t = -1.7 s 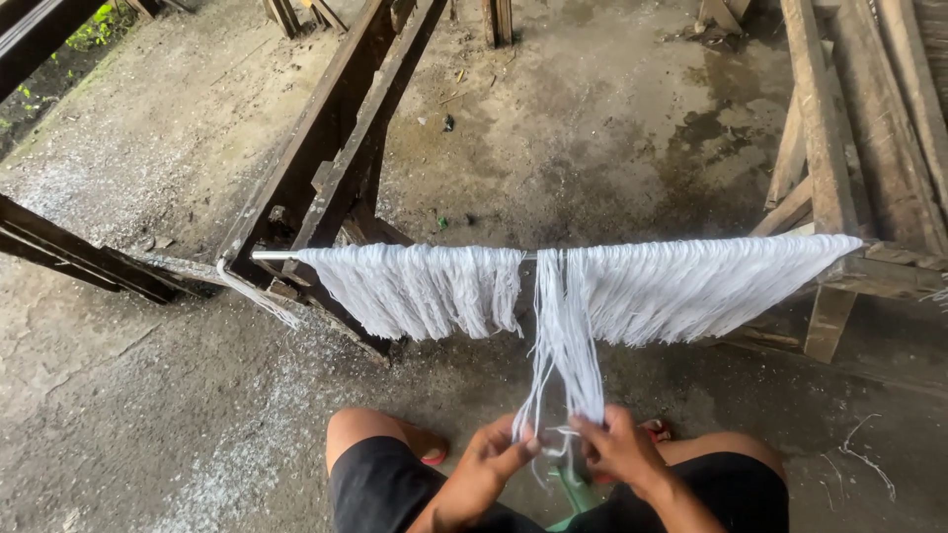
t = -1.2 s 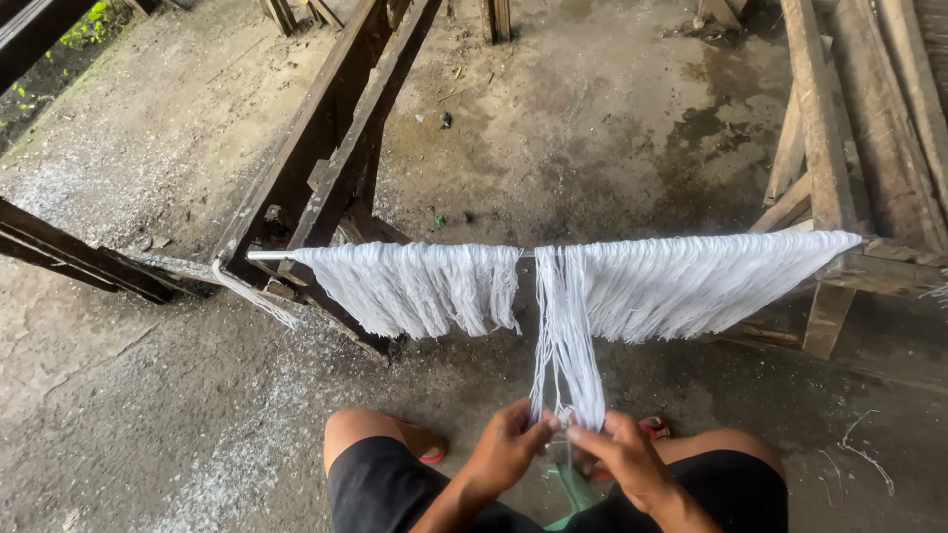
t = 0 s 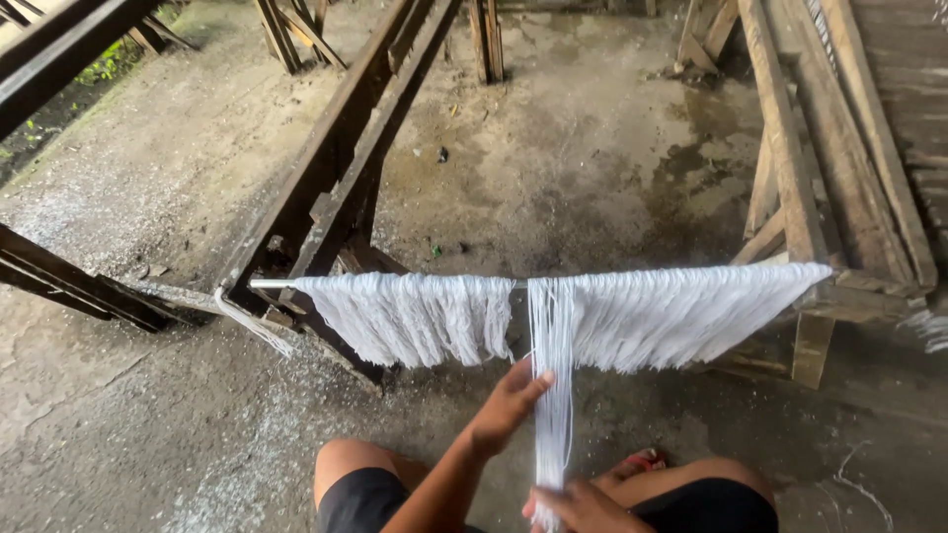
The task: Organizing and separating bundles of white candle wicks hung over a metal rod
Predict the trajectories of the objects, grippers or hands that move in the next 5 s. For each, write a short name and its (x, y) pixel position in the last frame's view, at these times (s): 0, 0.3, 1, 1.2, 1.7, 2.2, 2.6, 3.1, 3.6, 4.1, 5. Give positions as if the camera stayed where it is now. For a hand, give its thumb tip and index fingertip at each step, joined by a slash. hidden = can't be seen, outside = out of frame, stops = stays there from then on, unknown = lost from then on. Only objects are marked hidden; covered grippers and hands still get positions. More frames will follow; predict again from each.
bundle of white candle wicks: (552, 385) (543, 374) (545, 381) (549, 382) (548, 377) (542, 376) (531, 375) (538, 383) (538, 365) (536, 374) (512, 327)
left hand: (547, 381)/(547, 367) (548, 430)/(553, 451) (518, 393)/(521, 401) (568, 417)/(563, 424) (566, 438)/(572, 440) (554, 447)/(562, 440) (533, 444)/(537, 461) (553, 464)/(557, 478) (513, 422)/(523, 434) (546, 476)/(539, 500) (482, 297)/(492, 273)
right hand: (539, 500)/(535, 514) (594, 391)/(594, 375) (541, 433)/(518, 463) (542, 492)/(550, 491) (577, 426)/(578, 436) (551, 430)/(548, 437) (615, 416)/(611, 420) (552, 415)/(539, 426) (571, 429)/(566, 431) (536, 428)/(537, 451) (502, 299)/(504, 293)

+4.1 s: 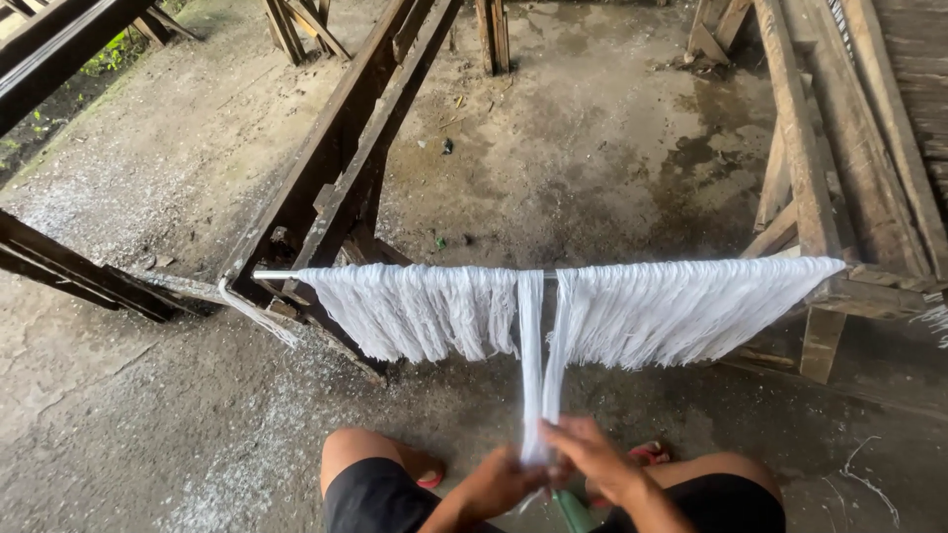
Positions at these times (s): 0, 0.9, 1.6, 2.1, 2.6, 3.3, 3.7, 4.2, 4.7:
bundle of white candle wicks: (544, 370) (519, 322) (531, 326) (544, 357) (564, 367) (561, 371) (560, 377) (555, 365) (558, 366)
left hand: (552, 472)/(545, 496) (490, 291)/(500, 268) (480, 291)/(487, 279) (527, 374)/(495, 358) (462, 379)/(482, 398) (569, 410)/(558, 407) (561, 414)/(548, 435) (544, 396)/(544, 396) (567, 400)/(575, 413)
right hand: (543, 424)/(544, 447) (510, 294)/(512, 288) (555, 296)/(545, 298) (540, 410)/(534, 424) (563, 430)/(554, 456) (576, 412)/(568, 408) (569, 409)/(572, 421) (577, 413)/(575, 423) (568, 399)/(564, 407)

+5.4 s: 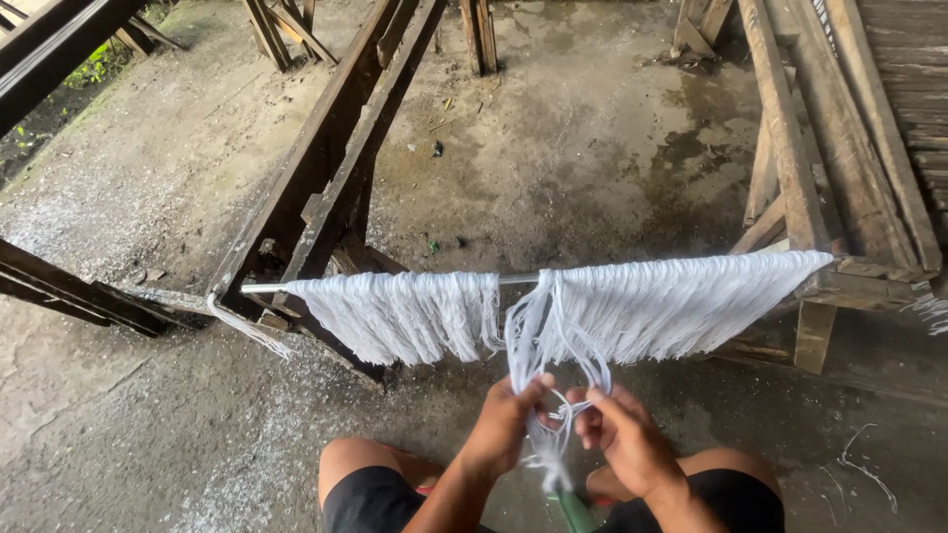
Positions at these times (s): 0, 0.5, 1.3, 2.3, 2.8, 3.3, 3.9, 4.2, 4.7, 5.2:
bundle of white candle wicks: (551, 363) (530, 376) (532, 378) (553, 354) (555, 364) (550, 368) (541, 372) (542, 362) (547, 362) (541, 356)
left hand: (550, 383)/(550, 391) (539, 406)/(537, 409) (539, 431)/(537, 441) (518, 396)/(523, 406) (537, 416)/(546, 435) (551, 410)/(547, 410) (531, 423)/(525, 419) (524, 412)/(523, 406) (535, 408)/(540, 407) (519, 405)/(518, 412)
right hand: (589, 399)/(580, 406) (609, 372)/(599, 374) (621, 379)/(626, 378) (590, 381)/(585, 375) (578, 406)/(568, 412) (553, 432)/(553, 430) (549, 420)/(546, 417) (558, 410)/(558, 414) (571, 414)/(563, 404) (619, 388)/(613, 380)

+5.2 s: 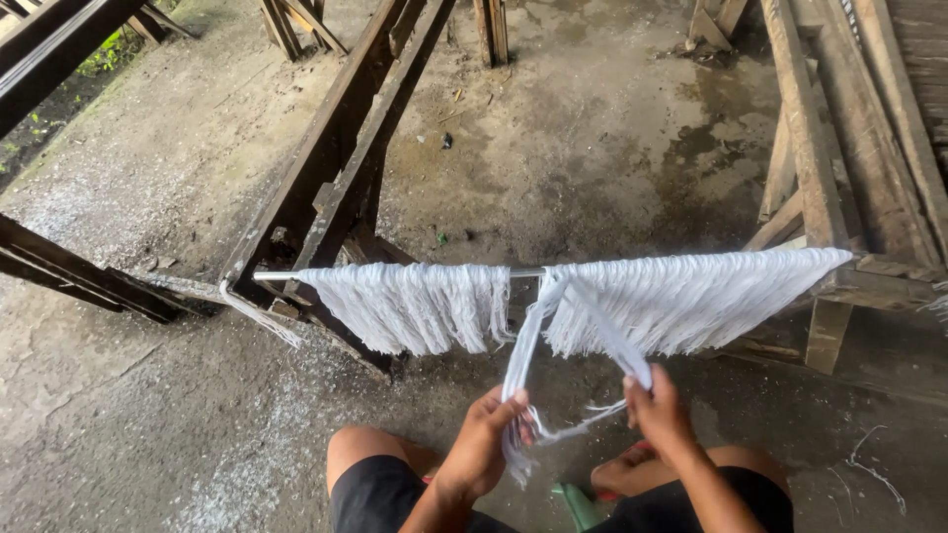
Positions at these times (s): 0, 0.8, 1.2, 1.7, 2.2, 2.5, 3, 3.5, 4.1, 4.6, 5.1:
bundle of white candle wicks: (551, 348) (551, 360) (537, 361) (553, 355) (570, 334) (553, 364) (587, 349) (568, 352) (574, 359) (560, 369) (562, 362)
left hand: (529, 395)/(527, 402) (552, 424)/(551, 423) (541, 420)/(536, 429) (530, 403)/(540, 417) (501, 408)/(498, 409) (527, 428)/(533, 440) (478, 410)/(482, 420) (520, 448)/(515, 458) (532, 467)/(526, 474) (549, 478)/(538, 480) (542, 481)/(528, 482)
right hand: (628, 382)/(623, 373) (554, 411)/(553, 424) (603, 374)/(616, 383) (544, 397)/(545, 403) (615, 380)/(613, 378) (542, 415)/(545, 421) (606, 409)/(621, 424) (571, 422)/(576, 434) (581, 430)/(590, 441) (541, 461)/(546, 470) (555, 438)/(550, 437)

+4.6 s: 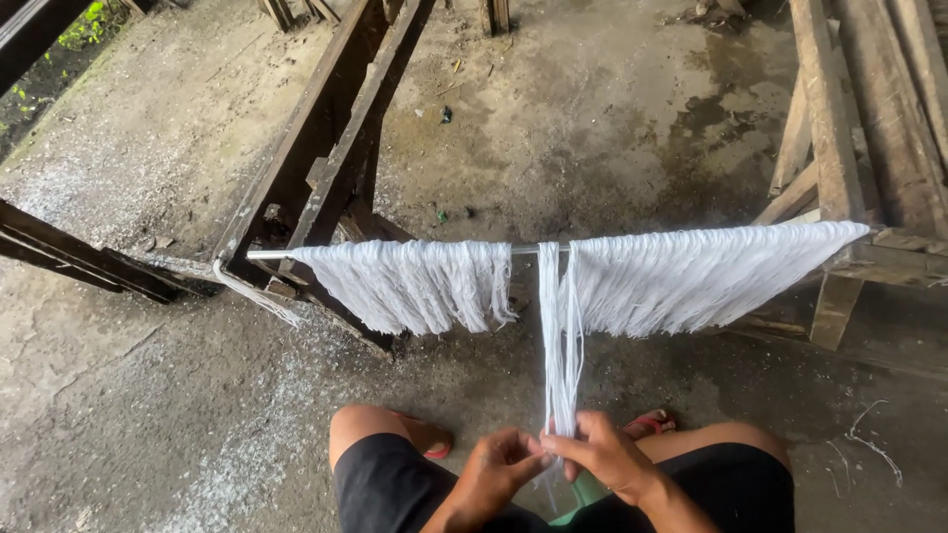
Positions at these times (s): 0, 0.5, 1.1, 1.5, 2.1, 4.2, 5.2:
bundle of white candle wicks: (561, 348) (563, 341) (574, 335) (573, 331) (563, 289) hidden (550, 325)
left hand: (550, 456)/(539, 459) (543, 459)/(529, 461) (535, 383)/(536, 394) (562, 457)/(558, 468) (492, 291)/(499, 267) (538, 352)/(539, 371) (506, 365)/(515, 370)
right hand: (542, 441)/(547, 449) (556, 418)/(551, 416) (575, 389)/(577, 404) (571, 390)/(567, 389) (551, 339)/(552, 316) unknown

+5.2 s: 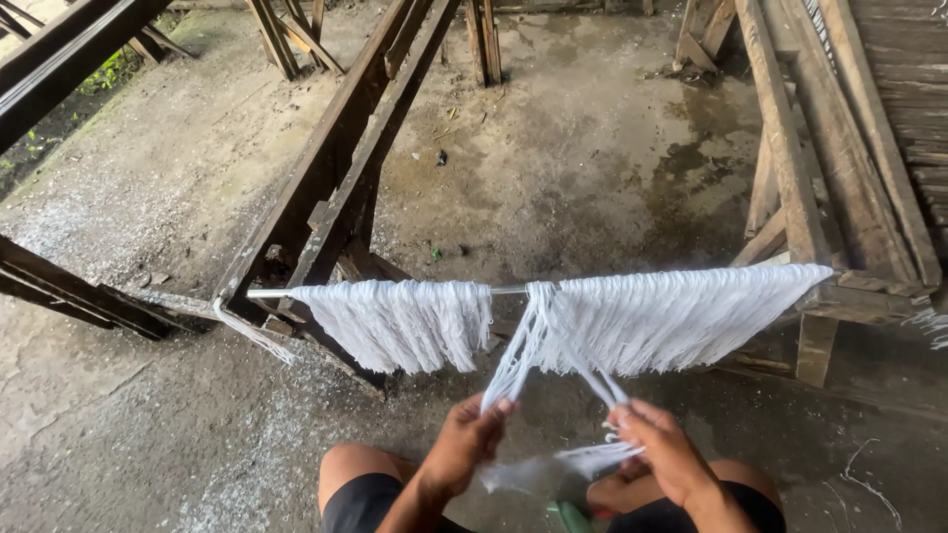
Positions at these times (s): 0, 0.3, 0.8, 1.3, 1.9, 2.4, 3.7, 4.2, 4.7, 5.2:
bundle of white candle wicks: (541, 363) (540, 359) (543, 379) (541, 380) (533, 384) (537, 383) (542, 377) (549, 369) (544, 373) (536, 375)
left hand: (498, 402)/(507, 407) (511, 412)/(512, 408) (557, 452)/(550, 459) (551, 454)/(545, 455) (539, 462)/(530, 462) (543, 465)/(539, 465) (548, 439)/(546, 451) (553, 388)/(557, 389) (564, 420)/(564, 429) (550, 427)/(549, 438)
right hand: (627, 407)/(620, 423) (600, 439)/(595, 446) (561, 462)/(556, 455) (576, 442)/(571, 441) (609, 419)/(596, 425) (561, 446)/(559, 453) (570, 435)/(570, 439) (580, 430)/(573, 434) (569, 436)/(559, 422) (558, 423)/(550, 419)

